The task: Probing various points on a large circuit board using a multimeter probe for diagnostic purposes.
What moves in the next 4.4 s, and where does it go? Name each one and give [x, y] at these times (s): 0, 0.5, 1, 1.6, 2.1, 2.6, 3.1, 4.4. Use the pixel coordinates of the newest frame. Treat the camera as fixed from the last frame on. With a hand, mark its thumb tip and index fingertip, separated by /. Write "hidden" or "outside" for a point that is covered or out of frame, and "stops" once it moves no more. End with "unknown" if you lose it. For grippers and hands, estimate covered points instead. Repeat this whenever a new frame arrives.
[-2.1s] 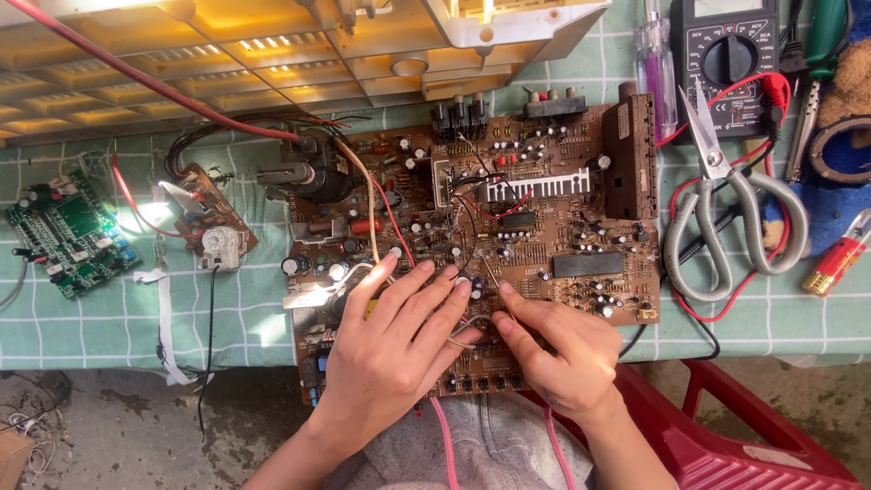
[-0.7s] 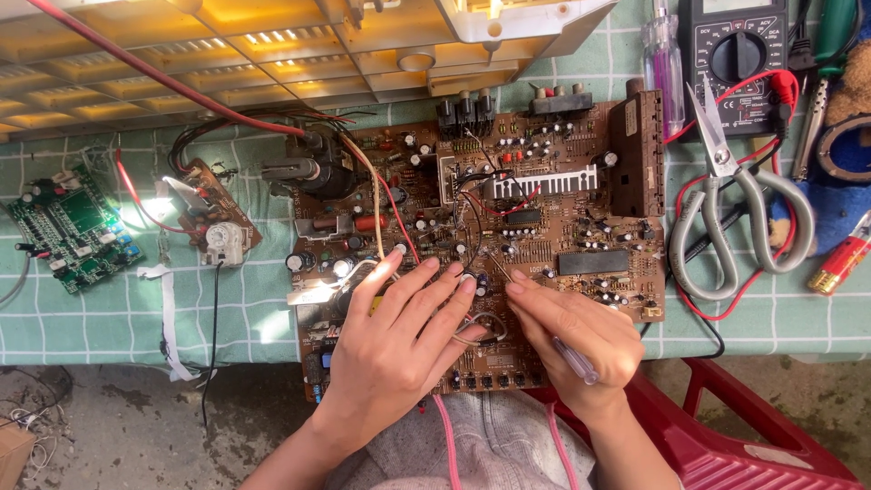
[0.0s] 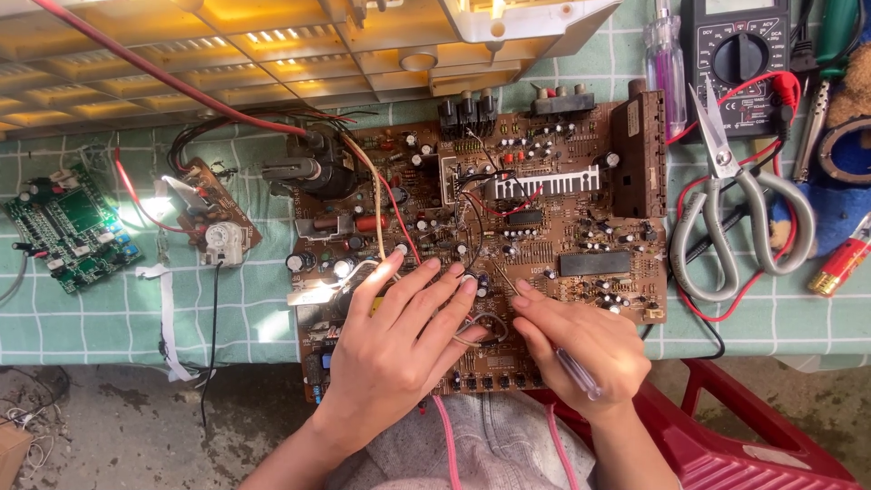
clear-handled tester screwdriver: [550, 340] [541, 335] [537, 335] [537, 336] [549, 338] [541, 338] [542, 336] [531, 333]
right hand: [516, 319]/[518, 306] [505, 318]/[508, 300] [501, 324]/[501, 303] [501, 327]/[498, 306] [521, 326]/[517, 315] [509, 327]/[506, 317] [512, 325]/[506, 313] [506, 320]/[494, 301]

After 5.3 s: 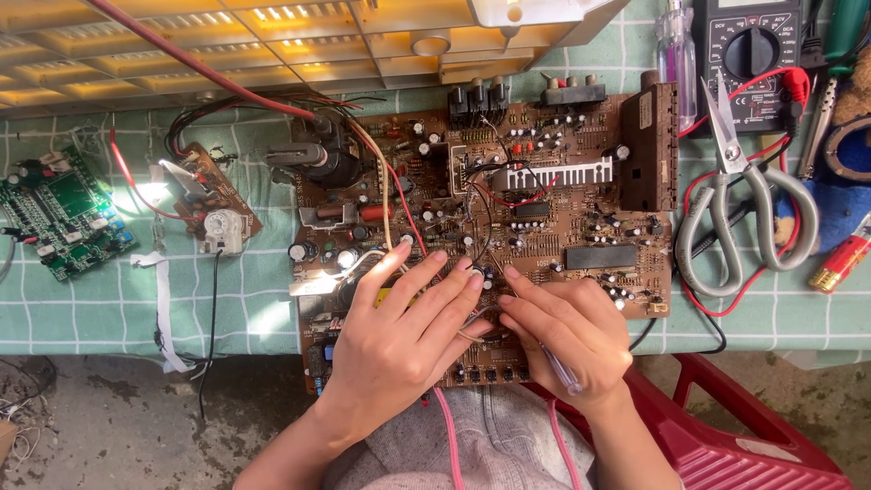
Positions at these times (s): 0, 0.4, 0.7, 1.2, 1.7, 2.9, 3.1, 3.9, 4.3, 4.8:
clear-handled tester screwdriver: [539, 332] [558, 318] [565, 325] [612, 335] [614, 340] [618, 338] [618, 337] [601, 330] stops
left hand: [491, 316]/[479, 280] [491, 318]/[479, 280] [492, 318]/[479, 280] [486, 317]/[472, 273] [476, 243]/[477, 267] [463, 236]/[476, 255] [450, 244]/[467, 256] [343, 355]/[345, 350] [258, 263]/[237, 244] [508, 249]/[501, 272]
right hand: [507, 314]/[503, 299] [519, 301]/[513, 291] [535, 311]/[527, 296] [605, 318]/[590, 306] [607, 317]/[589, 308] [605, 314]/[588, 302] [604, 314]/[589, 301] [587, 308]/[573, 300] stops

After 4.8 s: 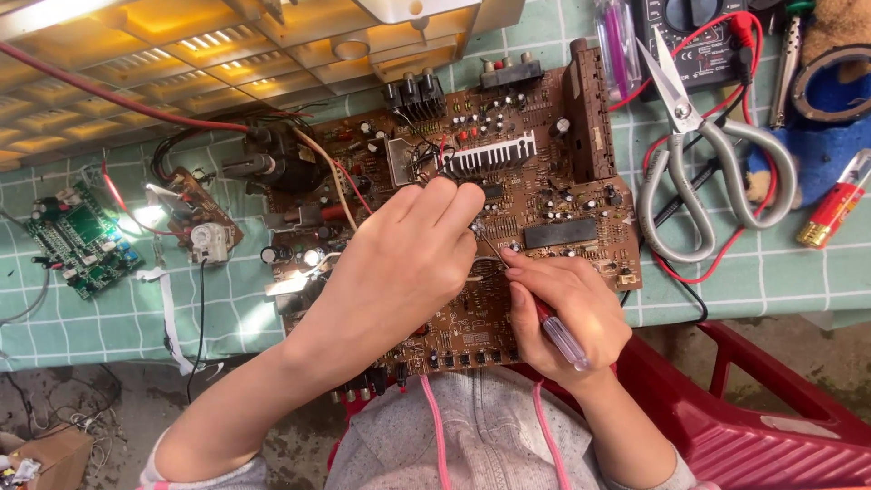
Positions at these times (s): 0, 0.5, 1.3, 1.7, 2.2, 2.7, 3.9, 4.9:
clear-handled tester screwdriver: [536, 302] [535, 306] [535, 305] [540, 305] [525, 301] [507, 301] [517, 309] [520, 301]
left hand: [447, 229]/[445, 253] [428, 213]/[431, 237] [443, 226]/[446, 252] [434, 238]/[427, 251] [209, 243]/[196, 299] [391, 277]/[390, 244] [460, 276]/[461, 229] [455, 274]/[459, 229]
right hand: [518, 279]/[509, 272] [514, 278]/[508, 273] [513, 278]/[508, 272] [518, 279]/[511, 274] [505, 274]/[499, 270] [479, 286]/[473, 272] [496, 292]/[488, 275] [498, 280]/[490, 268]

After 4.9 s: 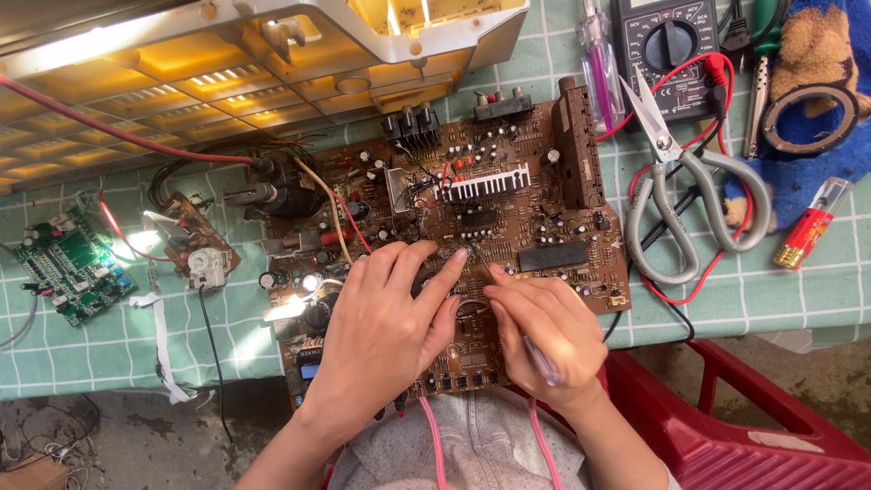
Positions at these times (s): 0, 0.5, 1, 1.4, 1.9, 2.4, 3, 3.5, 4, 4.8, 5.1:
clear-handled tester screwdriver: [519, 324] [513, 329] [521, 330] [510, 323] [511, 323] [525, 324] [550, 334] [573, 328] [569, 325] [529, 330] [523, 329]
left hand: [455, 297]/[458, 254] [457, 297]/[459, 255] [457, 298]/[460, 254] [457, 297]/[458, 255] [456, 297]/[459, 253] [456, 298]/[459, 254] [463, 291]/[460, 257] [455, 240]/[458, 258] [461, 250]/[460, 253] [370, 311]/[362, 314] [201, 297]/[176, 301]
right hand: [498, 304]/[489, 292] [492, 310]/[485, 294] [495, 310]/[490, 299] [484, 305]/[480, 290] [491, 303]/[483, 290] [504, 305]/[496, 294] [529, 309]/[520, 301] [555, 300]/[540, 291] [545, 292]/[535, 293] [508, 308]/[499, 298] [497, 307]/[491, 296]

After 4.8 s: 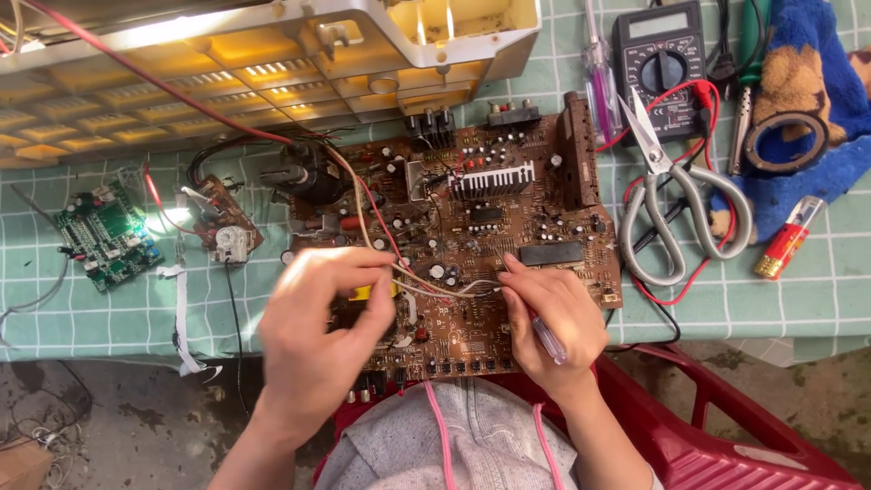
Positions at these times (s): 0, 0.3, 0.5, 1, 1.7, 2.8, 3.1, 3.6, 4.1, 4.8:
clear-handled tester screwdriver: [529, 309] [524, 308] [518, 306] [511, 306] [517, 306] [519, 299] [518, 298] [519, 300] [521, 303] [538, 311]
left hand: [389, 279]/[383, 278] [234, 261]/[214, 260] [174, 248]/[170, 241] [426, 277]/[421, 263] [464, 247]/[455, 244] [461, 249]/[460, 236] [459, 253]/[467, 233] [456, 256]/[462, 237] [462, 253]/[460, 240] [453, 258]/[469, 248]
right hand: [511, 287]/[504, 279] [501, 287]/[497, 278] [496, 288]/[491, 278] [489, 286]/[484, 276] [496, 289]/[490, 279] [497, 290]/[488, 280] [499, 291]/[486, 282] [501, 296]/[484, 289] [496, 291]/[491, 281] [517, 292]/[505, 287]

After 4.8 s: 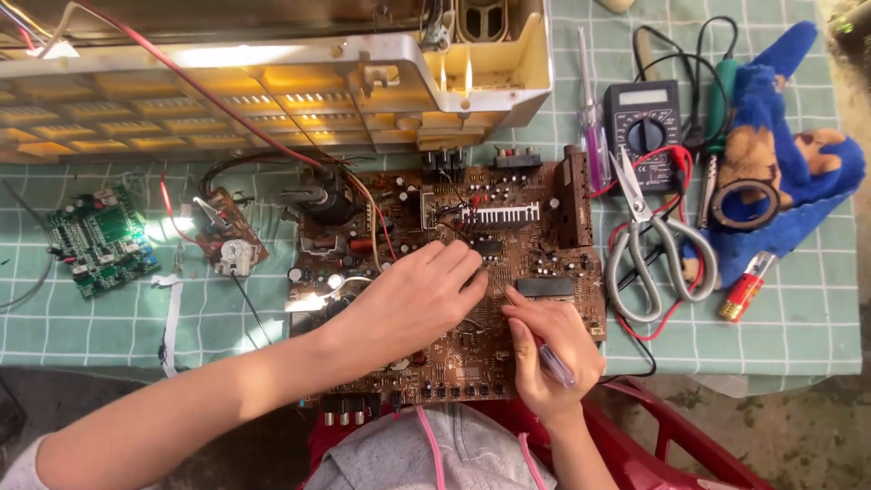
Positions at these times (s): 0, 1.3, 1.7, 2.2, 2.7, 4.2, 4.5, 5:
clear-handled tester screwdriver: [536, 335] [535, 335] [541, 337] [546, 341] [548, 339] [520, 325] stops
left hand: [454, 282]/[470, 274] [500, 263]/[481, 275] [499, 263]/[485, 274] [497, 259]/[478, 286] [493, 259]/[477, 279] [439, 289]/[431, 286] [438, 286]/[429, 284] [458, 309]/[456, 270]
right hand: [518, 317]/[506, 311] [520, 313]/[512, 307] [527, 313]/[517, 310] [535, 317]/[523, 312] [534, 314]/[523, 312] [497, 313]/[492, 310] stops

